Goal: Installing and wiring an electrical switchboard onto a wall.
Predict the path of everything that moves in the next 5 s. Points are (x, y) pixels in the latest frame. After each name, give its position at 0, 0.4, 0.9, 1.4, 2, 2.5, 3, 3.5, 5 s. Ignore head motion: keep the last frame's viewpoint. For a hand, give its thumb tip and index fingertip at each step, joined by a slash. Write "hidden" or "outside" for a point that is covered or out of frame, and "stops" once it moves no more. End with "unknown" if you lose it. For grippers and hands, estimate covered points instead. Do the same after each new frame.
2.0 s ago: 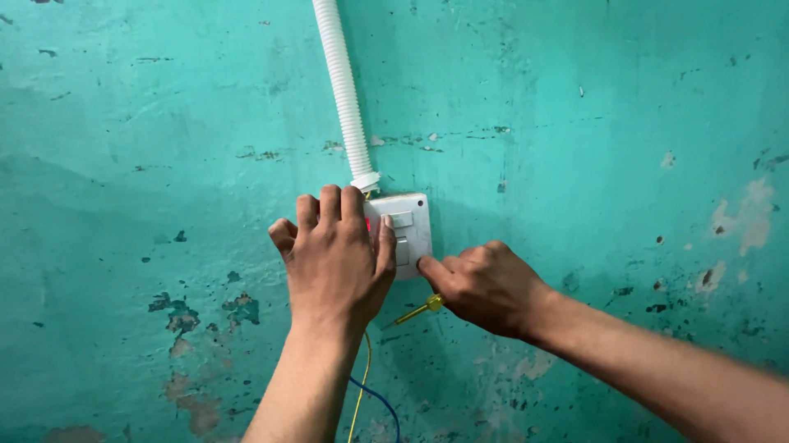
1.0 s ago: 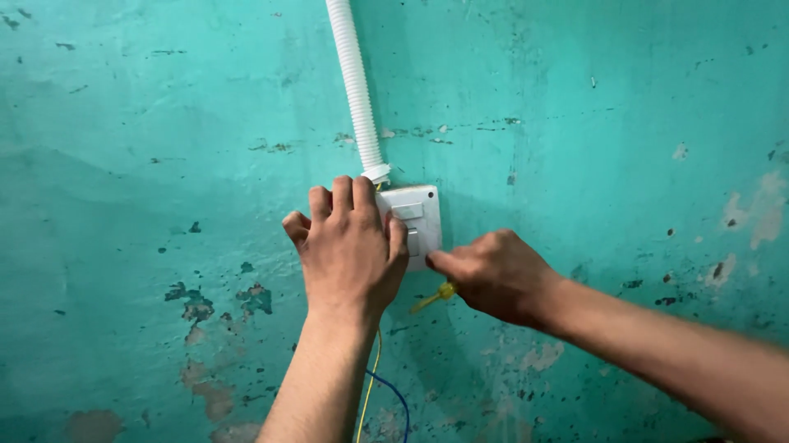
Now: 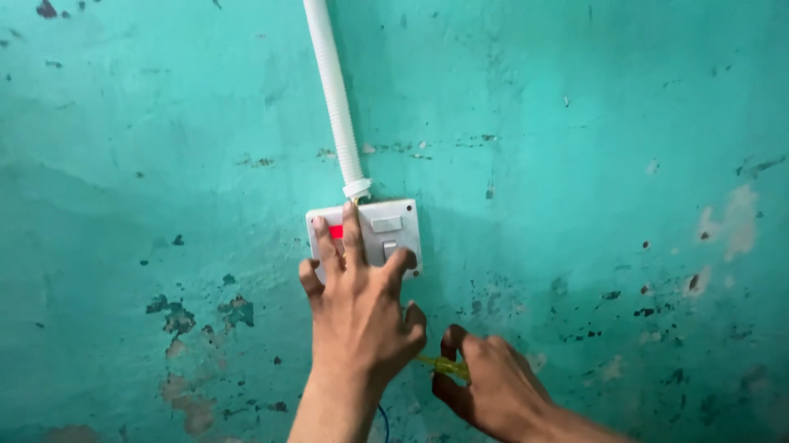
yellow tester screwdriver: (446, 365) (460, 384) (464, 384) (454, 323) (442, 327) (438, 323) (434, 325) (435, 325) (444, 314)
left hand: (395, 308)/(401, 245) (419, 324)/(413, 272) (418, 341)/(419, 278) (428, 328)/(421, 281) (450, 325)/(422, 284) (440, 323)/(417, 286) (437, 326)/(418, 289) (441, 328)/(418, 286) (443, 327)/(424, 287)
right hand: (439, 380)/(447, 357) (480, 406)/(474, 377) (463, 399)/(473, 381) (460, 315)/(446, 333) (447, 315)/(447, 336) (443, 313)/(440, 337) (441, 311)/(433, 332) (441, 310)/(432, 326) (447, 314)/(445, 331)

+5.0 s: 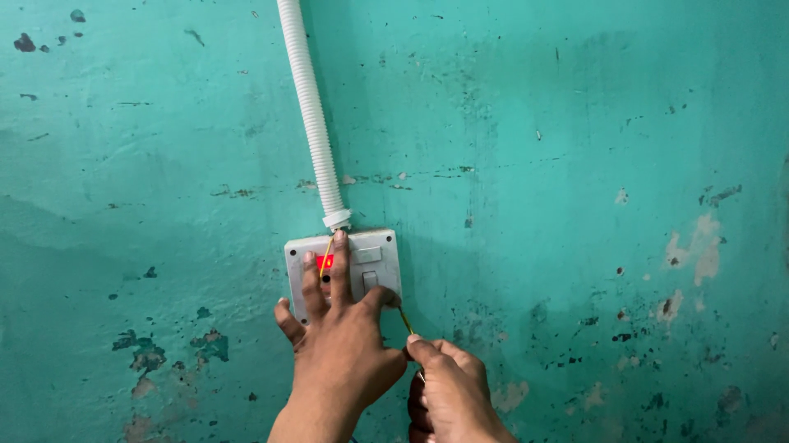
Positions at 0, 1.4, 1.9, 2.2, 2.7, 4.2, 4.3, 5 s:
left hand: (408, 349)/(392, 311) (389, 346)/(400, 303) (402, 348)/(399, 306) (406, 349)/(400, 309) (394, 349)/(401, 309) stops
right hand: (415, 337)/(413, 355) (429, 329)/(424, 358) (428, 335)/(430, 373) (426, 334)/(431, 370) (419, 331)/(425, 358) (424, 330)/(423, 360) (425, 331)/(422, 357) (425, 333)/(429, 358)

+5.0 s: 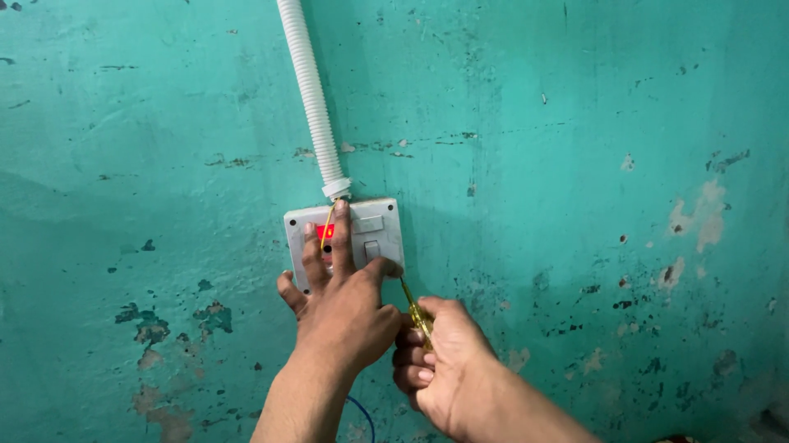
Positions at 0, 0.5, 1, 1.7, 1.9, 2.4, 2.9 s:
left hand: (381, 318)/(396, 276) (384, 319)/(395, 277) (386, 318)/(393, 276) (374, 319)/(390, 279) (386, 321)/(390, 281) (389, 325)/(388, 282) (408, 323)/(388, 276)

